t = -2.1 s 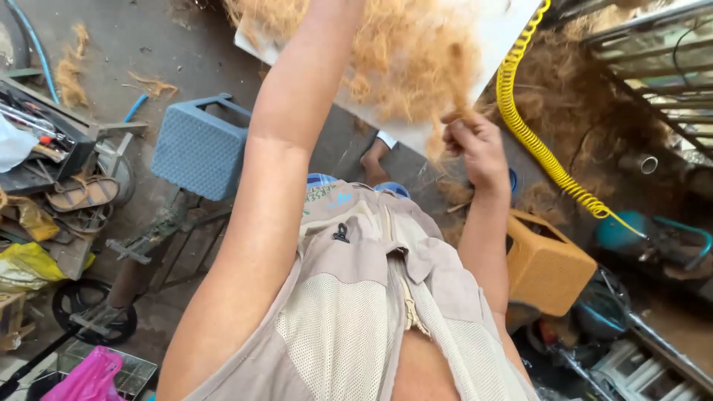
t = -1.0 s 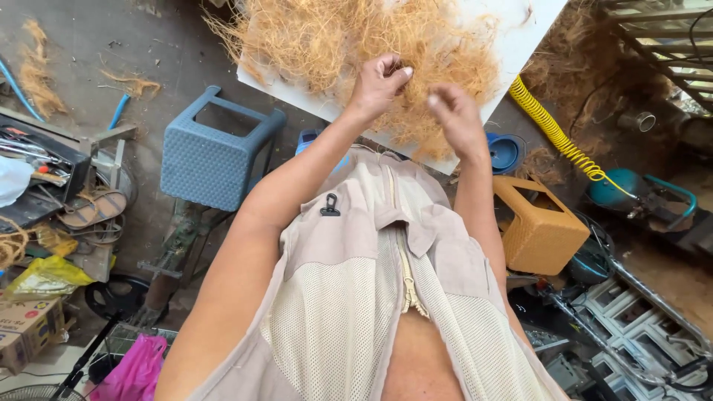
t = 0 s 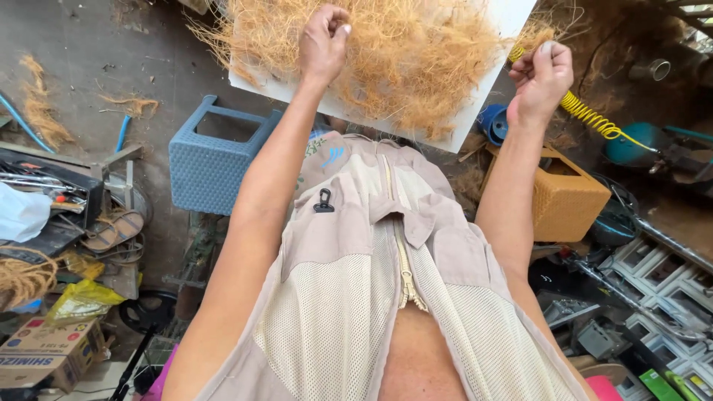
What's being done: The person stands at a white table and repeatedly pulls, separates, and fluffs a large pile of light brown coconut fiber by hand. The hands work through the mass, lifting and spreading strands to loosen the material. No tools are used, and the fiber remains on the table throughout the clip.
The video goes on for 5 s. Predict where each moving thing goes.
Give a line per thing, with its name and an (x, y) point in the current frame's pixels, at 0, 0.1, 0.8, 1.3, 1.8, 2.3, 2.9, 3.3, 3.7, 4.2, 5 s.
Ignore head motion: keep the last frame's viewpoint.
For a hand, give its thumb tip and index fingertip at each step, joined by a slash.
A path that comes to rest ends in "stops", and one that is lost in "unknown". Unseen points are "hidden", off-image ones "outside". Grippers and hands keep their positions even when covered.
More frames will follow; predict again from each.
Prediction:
large pile of light brown coconut fiber: (368, 47) (371, 48) (372, 60) (383, 67) (371, 57) (391, 63) (387, 63) (387, 58) (390, 59) (391, 57) (398, 57)
small tuft of coconut fiber: (537, 33) (533, 47) (519, 69) (535, 62) (554, 54) (574, 46) (583, 38) (599, 23) (597, 25) hidden hidden
left hand: (345, 24)/(347, 19) (346, 32)/(351, 21) (429, 81)/(419, 90) (383, 54)/(400, 24) (422, 124)/(426, 116) (431, 96)/(429, 98) (421, 98)/(419, 98) (419, 97)/(421, 83) (419, 94)/(422, 91) (404, 92)/(403, 87) (420, 88)/(413, 84)
right hand: (547, 43)/(539, 51) (542, 58)/(536, 64) (519, 77)/(519, 79) (560, 73)/(564, 73) (600, 48)/(609, 40) (591, 39)/(588, 45) (593, 32)/(602, 30) (619, 19)/(622, 14) (620, 15)/(617, 19) outside (479, 80)/(481, 85)

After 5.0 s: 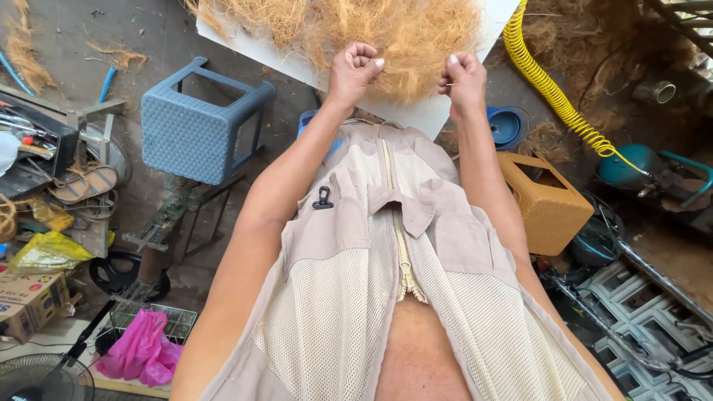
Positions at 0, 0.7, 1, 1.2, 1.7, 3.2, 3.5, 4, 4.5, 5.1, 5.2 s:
left hand: (383, 62)/(376, 57) (386, 66)/(384, 58) (388, 80)/(384, 64) (394, 91)/(388, 73) (383, 84)/(377, 85) (348, 71)/(342, 61) (413, 104)/(412, 74) (364, 72)/(381, 63) (424, 102)/(444, 71) (414, 132)/(418, 119) (424, 117)/(425, 100)
right hand: (446, 61)/(446, 67) (431, 66)/(440, 73) (447, 72)/(451, 72) (435, 73)/(435, 72) (433, 77)/(438, 79) (452, 83)/(452, 89) (473, 51)/(472, 54) (471, 50)/(478, 54) (464, 54)/(464, 51) (479, 40)/(481, 20) (499, 24)/(496, 6)

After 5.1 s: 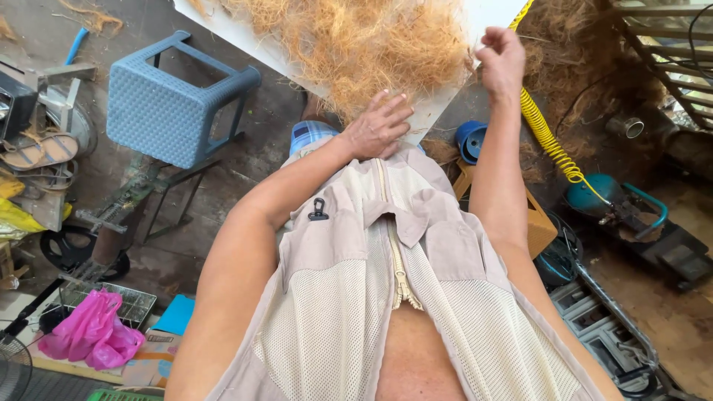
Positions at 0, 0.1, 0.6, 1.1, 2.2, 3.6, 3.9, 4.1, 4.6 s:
large pile of light brown coconut fiber: (356, 36) (356, 33) (350, 33) (348, 30) (351, 27) (334, 24) (333, 26) (334, 27) (329, 20)
left hand: (397, 141)/(402, 129) (407, 129)/(410, 112) (432, 91)/(431, 66) (457, 86)/(460, 36) (453, 73)/(456, 74) (412, 81)/(418, 52) (409, 79)/(414, 42) (418, 45)/(406, 13) outside/(419, 24)
right hand: (470, 60)/(473, 39) (490, 47)/(489, 29) (463, 37)/(460, 38) (487, 46)/(488, 49) (473, 83)/(467, 75) (422, 21)/(414, 15) (426, 15)/(426, 16) (430, 14)/(433, 16) (432, 42)/(423, 24)

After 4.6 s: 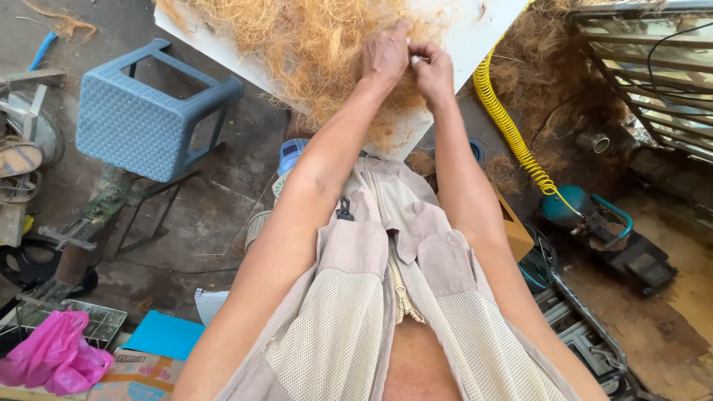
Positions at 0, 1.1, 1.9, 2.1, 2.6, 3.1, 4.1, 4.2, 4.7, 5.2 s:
large pile of light brown coconut fiber: (317, 45) (325, 48) (331, 55) (334, 58) (341, 63) (322, 61) (325, 64) (323, 65) (332, 69) (328, 68)
small wisp of coconut fiber: hidden hidden (471, 35) (532, 38) hidden hidden hidden hidden hidden hidden
left hand: (406, 23)/(405, 52) (398, 60)/(399, 60) (398, 56)/(394, 70) (393, 51)/(396, 57) (335, 90)/(333, 65) (386, 109)/(395, 89) (385, 112)/(389, 75) (385, 112)/(388, 77) (381, 113)/(387, 76) (396, 99)/(397, 70)
right hand: (417, 69)/(408, 52) (403, 54)/(410, 61) (474, 42)/(475, 44) (555, 23)/(540, 41) (476, 106)/(486, 94) (400, 50)/(403, 58) (396, 48)/(399, 55) (404, 47)/(402, 56) (444, 39)/(444, 44) (422, 41)/(425, 48)

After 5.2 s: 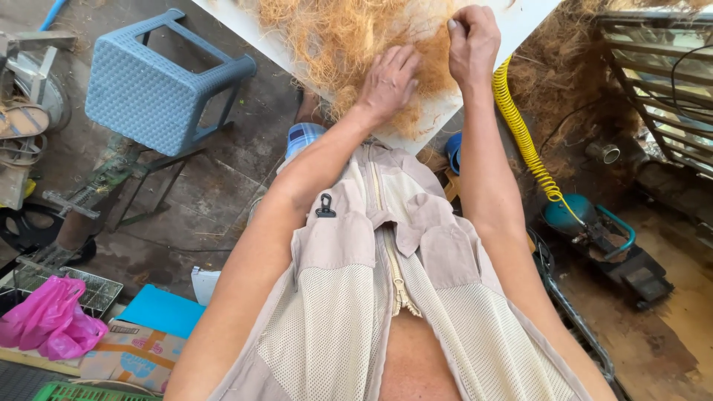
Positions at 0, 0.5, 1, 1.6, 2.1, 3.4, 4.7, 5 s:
large pile of light brown coconut fiber: (351, 42) (358, 38) (357, 29) outside outside (347, 7) outside outside
left hand: (417, 82)/(421, 51) (451, 41)/(438, 38) (448, 40)/(447, 3) outside outside unknown
right hand: (452, 20)/(455, 28) (491, 25)/(489, 28) (510, 56)/(528, 30) unknown

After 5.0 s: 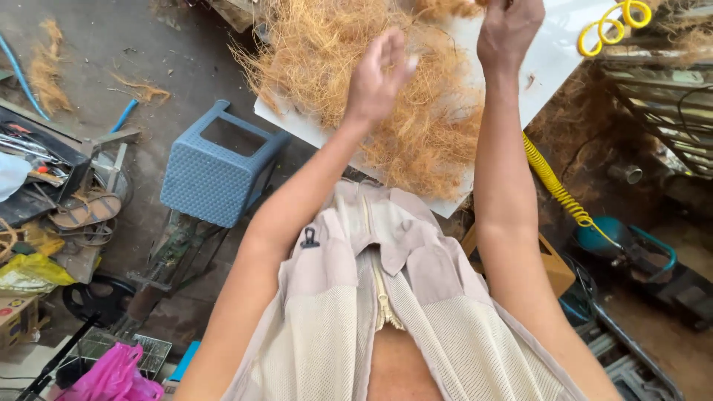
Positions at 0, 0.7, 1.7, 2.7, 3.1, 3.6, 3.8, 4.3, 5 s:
large pile of light brown coconut fiber: (368, 87) (392, 99) (411, 124) (382, 65) (360, 77) (397, 123) (416, 133) (448, 136) (461, 132)
left hand: (417, 53)/(405, 37) (434, 129)/(423, 124) (405, 136)/(399, 142) (423, 163)/(414, 143) (411, 165)/(397, 144) (420, 188)/(416, 178) (410, 190)/(393, 175) (447, 190)/(412, 181) (448, 191)/(426, 190)
right hand: outside (500, 140)/(493, 150) (505, 147)/(506, 150) (456, 169)/(455, 164) (453, 175)/(453, 179) (501, 179)/(502, 178) (491, 187)/(494, 184) (490, 179)/(493, 180) (523, 141)/(527, 137)

